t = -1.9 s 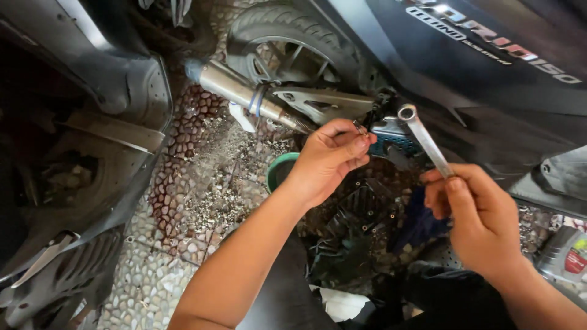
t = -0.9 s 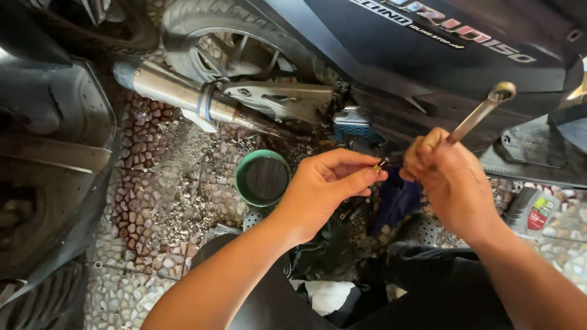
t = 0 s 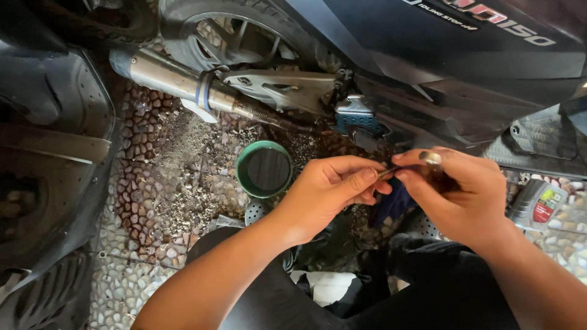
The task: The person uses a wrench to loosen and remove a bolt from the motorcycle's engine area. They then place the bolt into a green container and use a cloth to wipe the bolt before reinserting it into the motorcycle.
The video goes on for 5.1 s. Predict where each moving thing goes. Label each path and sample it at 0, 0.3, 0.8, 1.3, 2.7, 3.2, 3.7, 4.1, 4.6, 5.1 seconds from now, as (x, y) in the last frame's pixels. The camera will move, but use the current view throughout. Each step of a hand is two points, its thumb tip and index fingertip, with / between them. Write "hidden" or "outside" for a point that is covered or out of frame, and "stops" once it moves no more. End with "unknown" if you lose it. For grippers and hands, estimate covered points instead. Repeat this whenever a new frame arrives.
silver combination wrench: (435, 171) (423, 174) (418, 182) (422, 174) (438, 158) (410, 170) (403, 167) (409, 164) (422, 167) (410, 160)
left hand: (369, 174)/(387, 171) (368, 178)/(373, 162) (370, 183)/(375, 167) (373, 186)/(378, 169) (373, 183)/(373, 172) (370, 189)/(380, 176) (377, 182)/(376, 164) (373, 178)/(374, 165) (364, 170)/(370, 152) (369, 178)/(372, 168)
right hand: (406, 172)/(403, 156) (397, 177)/(401, 166) (394, 180)/(397, 164) (398, 179)/(399, 166) (408, 172)/(403, 165) (392, 183)/(381, 178) (391, 170)/(384, 179) (391, 172)/(386, 178) (390, 172)/(394, 159) (396, 169)/(389, 163)

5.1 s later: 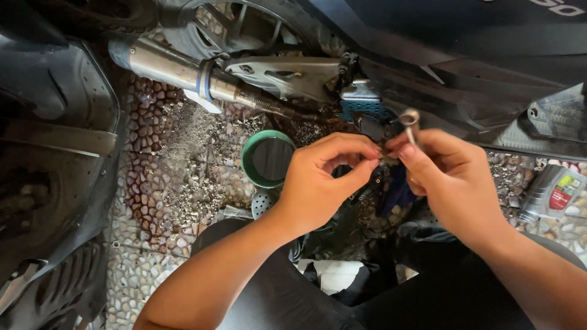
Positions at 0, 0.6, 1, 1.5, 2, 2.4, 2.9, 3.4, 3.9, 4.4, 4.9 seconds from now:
silver combination wrench: (415, 147) (416, 152) (419, 151) (430, 144) (430, 147) (398, 195) (433, 179) (431, 148) (429, 149) (425, 151) (423, 152)
small metal bolt: (386, 156) (390, 161) (388, 159) (392, 163) (379, 151) (369, 150) (368, 148) (380, 158) (383, 159) (385, 156) (383, 161)
left hand: (372, 166)/(375, 155) (371, 168)/(375, 157) (370, 166)/(373, 155) (380, 171)/(382, 152) (373, 163)/(371, 132) (365, 161)/(352, 127) (364, 159)/(352, 127) (373, 166)/(370, 141) (375, 167)/(373, 149) stops
right hand: (400, 156)/(394, 149) (395, 159)/(391, 155) (394, 164)/(391, 156) (407, 149)/(401, 149) (396, 160)/(402, 147) (393, 191)/(377, 147) (394, 173)/(397, 155) (404, 155)/(396, 149) (398, 158)/(392, 149) (393, 164)/(391, 147) (393, 168)/(405, 135)

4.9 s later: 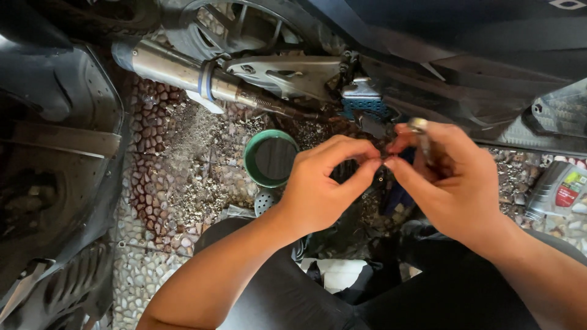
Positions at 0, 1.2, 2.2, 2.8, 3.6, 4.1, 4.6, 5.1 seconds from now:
silver combination wrench: (425, 148) (422, 143) (432, 143) (428, 142) (398, 181) (458, 199) (454, 163) (455, 162)
small metal bolt: (383, 159) (386, 158) (385, 151) (385, 150) (382, 154) (375, 143) (383, 155) (384, 156)
left hand: (374, 164)/(373, 151) (374, 168)/(374, 155) (373, 162)/(374, 141) (373, 161)/(370, 137) (375, 160)/(374, 146) (360, 153)/(358, 141) (369, 163)/(369, 152) (368, 163)/(369, 149)
right hand: (395, 165)/(405, 132) (406, 147)/(398, 136) (401, 152)/(406, 138) (405, 148)/(404, 136) (395, 168)/(408, 127) (433, 173)/(439, 119) (412, 177)/(386, 151) (414, 166)/(390, 149)

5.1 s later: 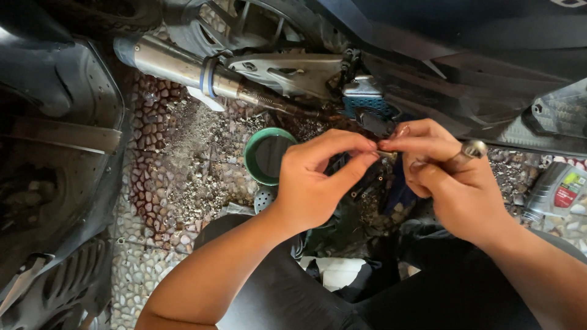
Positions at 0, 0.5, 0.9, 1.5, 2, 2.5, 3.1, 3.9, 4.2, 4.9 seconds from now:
silver combination wrench: (457, 161) (483, 172) (490, 185) (474, 177) (455, 173) (451, 166) (454, 172) (458, 176) (457, 179) (445, 151)
small metal bolt: (385, 154) (392, 164) (391, 165) (387, 158) (391, 160) (390, 162) (392, 160) (389, 159) (389, 160) (402, 162)
left hand: (369, 161)/(371, 147) (375, 169)/(375, 156) (375, 175)/(376, 163) (372, 170)/(372, 158) (381, 177)/(384, 163) (379, 172)/(382, 158) (377, 167)/(380, 152) (374, 165)/(380, 140) (369, 162)/(376, 148) (377, 175)/(390, 157)
right hand: (416, 166)/(392, 148) (418, 167)/(422, 146) (436, 160)/(438, 146) (436, 158)/(426, 138) (400, 171)/(405, 157) (398, 171)/(404, 160) (401, 168)/(410, 163) (403, 167)/(415, 163) (403, 168)/(413, 164) (414, 162)/(406, 152)

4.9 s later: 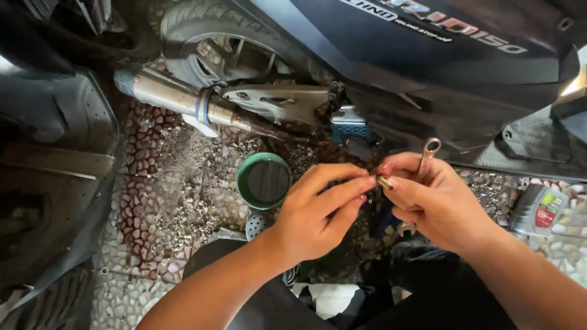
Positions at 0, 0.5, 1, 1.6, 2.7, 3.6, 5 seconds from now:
silver combination wrench: (422, 172) (432, 182) (427, 204) (431, 171) (429, 176) (428, 178) (430, 181)
small metal bolt: (384, 183) (374, 190) (363, 193) (378, 169) (370, 174) (376, 176) (378, 179)
left hand: (361, 196)/(370, 179) (374, 209)/(368, 172) (341, 174)/(339, 147) (363, 187)/(372, 163) (349, 173)/(349, 148) (360, 189)/(367, 174) (358, 191)/(369, 177)
right hand: (395, 183)/(388, 174) (385, 187)/(381, 178) (381, 188)/(377, 178) (390, 171)/(385, 163) (382, 180)/(392, 165) (383, 182)/(392, 167) (385, 186)/(396, 172)

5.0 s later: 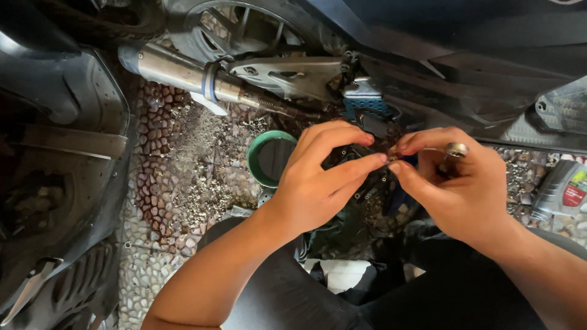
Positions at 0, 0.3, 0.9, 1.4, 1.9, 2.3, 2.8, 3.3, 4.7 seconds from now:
silver combination wrench: (450, 160) (451, 155) (392, 152) (359, 197) (375, 156) (367, 157) (392, 163) (389, 173) (375, 131)
left hand: (368, 171)/(381, 155) (369, 172)/(370, 154) (344, 149)/(356, 120) (318, 119)/(315, 90) (312, 107)/(305, 82) (309, 109)/(302, 88) (316, 126)/(311, 106) (311, 137)/(305, 120) (298, 131)/(290, 115)
right hand: (399, 166)/(412, 150) (401, 161)/(411, 147) (372, 165)/(370, 159) (349, 193)/(352, 197) (365, 156)/(371, 155) (361, 156)/(364, 158) (385, 162)/(389, 162) (383, 174)/(389, 171) (399, 112)/(394, 110)

